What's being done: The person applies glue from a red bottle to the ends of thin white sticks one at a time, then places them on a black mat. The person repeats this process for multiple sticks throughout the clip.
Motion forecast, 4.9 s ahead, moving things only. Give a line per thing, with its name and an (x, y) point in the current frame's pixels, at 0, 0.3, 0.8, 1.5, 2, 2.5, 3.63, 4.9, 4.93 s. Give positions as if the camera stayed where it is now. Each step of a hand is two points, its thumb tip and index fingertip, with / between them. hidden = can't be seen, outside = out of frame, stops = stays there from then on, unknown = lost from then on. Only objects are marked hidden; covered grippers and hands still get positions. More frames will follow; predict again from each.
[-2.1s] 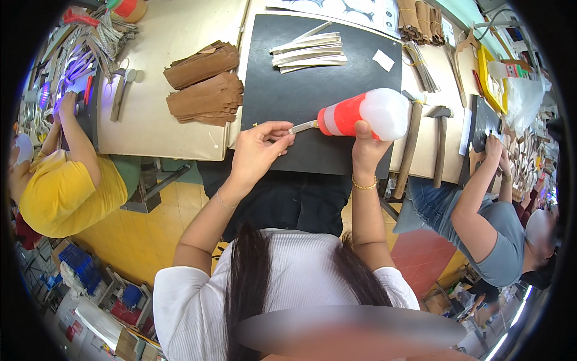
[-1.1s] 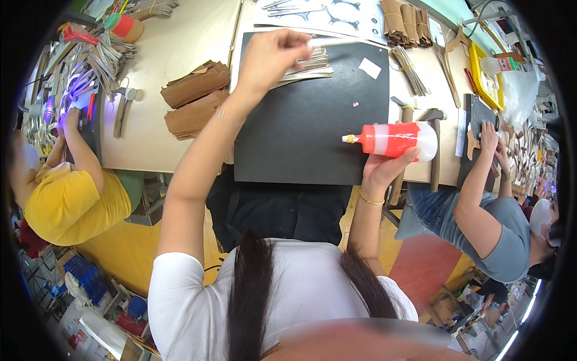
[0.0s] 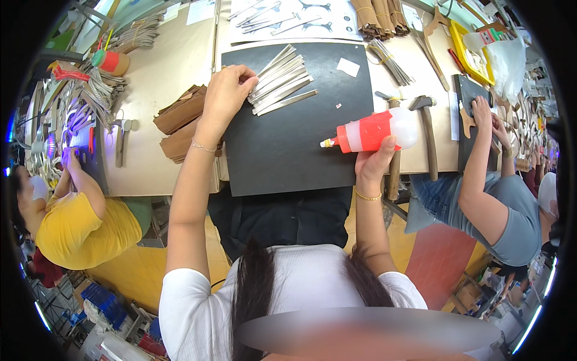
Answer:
red and white glue bottle: (373, 132) (377, 133) (380, 135) (374, 134) (356, 135) (327, 139) (380, 140) (381, 146) (383, 145)
thin white stick: hidden (278, 98) (299, 145) (301, 149) (297, 152) (283, 159) (309, 31) stops
left hand: (254, 80)/(251, 77) (266, 105)/(269, 103) (274, 155)/(275, 149) (274, 157)/(275, 153) (276, 163)/(277, 156) (278, 166)/(273, 151) (270, 60)/(263, 54) (277, 152)/(277, 144) (276, 153)/(277, 146)
right hand: (395, 139)/(385, 114) (402, 139)/(389, 115) (389, 143)/(396, 120) (374, 141)/(392, 120) (352, 143)/(373, 120) (320, 151)/(341, 121) (402, 147)/(387, 122) (404, 154)/(392, 129) (404, 156)/(394, 130)

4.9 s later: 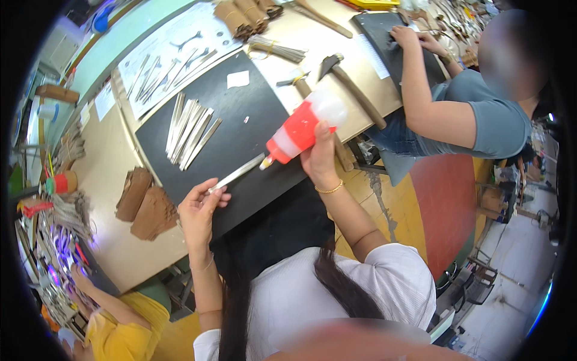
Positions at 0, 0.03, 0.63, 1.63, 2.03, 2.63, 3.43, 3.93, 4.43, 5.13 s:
red and white glue bottle: (303, 128) (305, 127) (299, 127) (262, 145) (241, 161) (305, 107) (301, 115) (298, 116) (310, 109) (277, 118)
thin white stick: (237, 173) (236, 173) (240, 175) (237, 181) (228, 194) (186, 139) (151, 110) (151, 110) (151, 110) hidden
thin white stick: hidden hidden hidden hidden hidden hidden (179, 114) (179, 116) (222, 152) (228, 171)
left hand: (218, 187)/(216, 180) (218, 189)/(217, 181) (224, 198)/(221, 194) (229, 201)/(225, 193) (229, 200)/(221, 193) (173, 158)/(168, 151) (173, 139)/(166, 138) (170, 141)/(167, 140) (203, 175)/(205, 169) (216, 194)/(216, 190)
right hand: (326, 124)/(309, 105) (327, 125)/(311, 104) (301, 137)/(309, 103) (258, 159)/(270, 122) (240, 177)/(245, 138) (326, 100)/(308, 83) (320, 108)/(306, 94) (317, 108)/(302, 93) (334, 100)/(315, 87) (273, 126)/(287, 92)

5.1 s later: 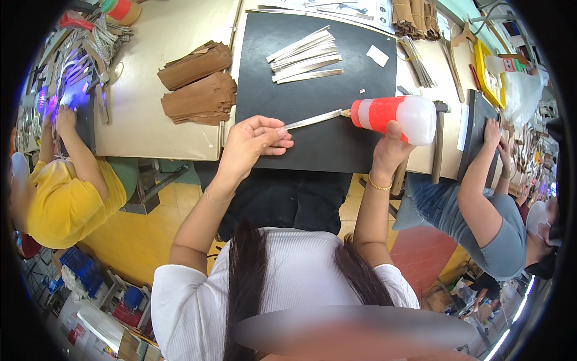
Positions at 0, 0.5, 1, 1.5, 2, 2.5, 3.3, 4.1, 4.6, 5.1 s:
red and white glue bottle: (391, 116) (379, 112) (346, 113) (351, 110) (392, 126) (388, 125) (405, 127) (391, 114) (362, 110) (341, 109)
thin white stick: (313, 120) (308, 122) (293, 128) (286, 133) outside outside outside hidden hidden hidden
thin white stick: hidden hidden hidden hidden hidden hidden (328, 84) (314, 120) (304, 124) (289, 129)
left hand: (282, 129)/(281, 125) (283, 132)/(283, 126) (284, 137)/(284, 128) (283, 131)/(282, 124) outside outside (292, 100)/(288, 95) (284, 131)/(284, 124) (287, 133)/(287, 126) (289, 134)/(288, 126)
right hand: (391, 121)/(409, 104) (377, 117)/(395, 98) (340, 120)/(359, 98) (375, 121)/(365, 91) (415, 135)/(402, 110) (410, 136)/(398, 109) (432, 137)/(413, 110) (393, 119)/(409, 103) (361, 115)/(378, 97) (360, 116)/(362, 91)

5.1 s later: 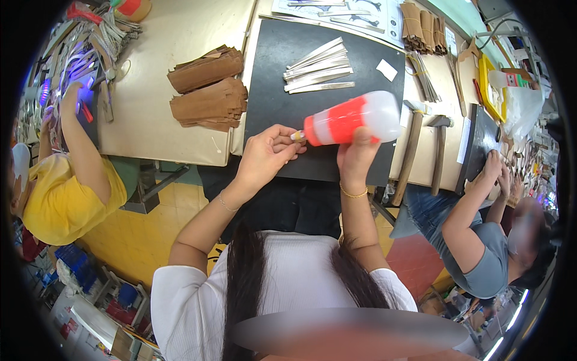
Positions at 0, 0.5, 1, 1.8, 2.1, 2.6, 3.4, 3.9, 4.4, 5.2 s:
red and white glue bottle: (350, 122) (404, 136) (400, 135) (410, 142) (398, 135) (395, 134) (366, 128) (342, 125) (415, 143) (405, 141)
thin white stick: (297, 138) (345, 13) stops
thin white stick: hidden hidden hidden (326, 130) (316, 135) (319, 133) (307, 137) (293, 142) (335, 103) outside
left hand: (298, 143)/(296, 135) (329, 13)/(323, 8) (317, 37)/(313, 28) (308, 137)/(309, 131) (290, 141)/(290, 131) (288, 138)/(288, 133) (291, 146)/(289, 137) (292, 148)/(290, 138) (303, 108)/(301, 101) outside
right hand: (369, 131)/(371, 105) (428, 146)/(415, 122) (424, 145)/(409, 120) (432, 154)/(421, 129) (412, 147)/(416, 123) (396, 142)/(414, 123) (363, 135)/(380, 114) (351, 135)/(358, 108) (440, 152)/(424, 128) (428, 151)/(412, 125)

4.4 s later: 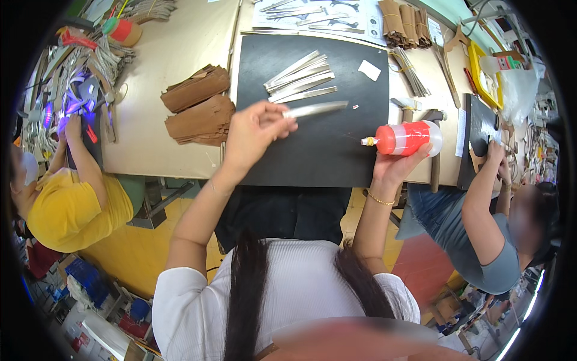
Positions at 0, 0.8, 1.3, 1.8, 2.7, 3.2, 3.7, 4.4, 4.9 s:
red and white glue bottle: (406, 140) (395, 139) (397, 137) (401, 138) (377, 120) (357, 120) (323, 125) (394, 134) (392, 134)
thin white stick: (316, 109) outside outside outside hidden hidden hidden hidden hidden
thin white stick: hidden hidden (294, 64) (303, 90) (302, 136) (297, 138) (278, 148) (276, 27) (273, 29)
left hand: (288, 117)/(286, 111) (331, 2)/outside (279, 81)/(271, 75) (282, 104)/(277, 101) (285, 149)/(279, 141) (283, 154)/(279, 142) (282, 154)/(274, 141) (249, 26)/(247, 20) (269, 60)/(262, 52)
right hand: (431, 146)/(415, 124) (420, 146)/(402, 122) (423, 146)/(405, 120) (427, 146)/(411, 123) (377, 124)/(391, 107) (356, 124)/(371, 108) (322, 135)/(336, 108) (421, 141)/(407, 118) (419, 140)/(403, 117)

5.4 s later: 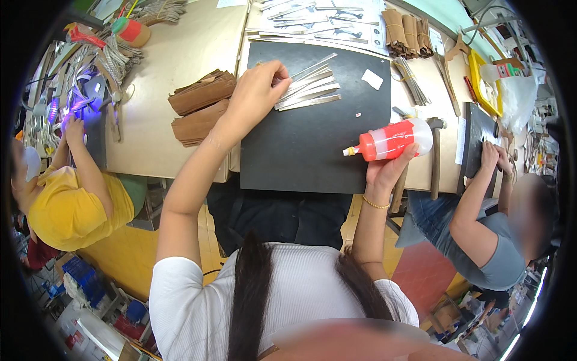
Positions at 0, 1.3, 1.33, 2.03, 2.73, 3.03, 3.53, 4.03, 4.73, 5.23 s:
red and white glue bottle: (392, 142) (384, 146) (383, 146) (335, 143) (389, 147) (384, 148) (376, 140) (387, 141) (399, 142) (382, 138)
thin white stick: (312, 67) (313, 153) (313, 153) (292, 157) (319, 18) (342, 4) hidden hidden hidden hidden
thin white stick: hidden hidden hidden hidden (301, 80) (301, 80) (306, 78) (315, 130) (312, 143) (311, 145)
left hand: (290, 84)/(283, 84) (285, 162)/(287, 156) (286, 162)/(287, 156) (286, 162)/(285, 154) (297, 6)/(292, 2) (323, 2)/outside (279, 87)/(274, 84) (282, 129)/(286, 121) (278, 150)/(279, 145) (279, 151)/(280, 147)
right hand: (418, 147)/(402, 124) (383, 152)/(401, 134) (381, 151)/(400, 134) (334, 153)/(351, 126) (413, 153)/(400, 132) (406, 156)/(395, 131) (391, 146)/(386, 126) (412, 148)/(393, 126) (409, 151)/(412, 134) (381, 142)/(395, 127)

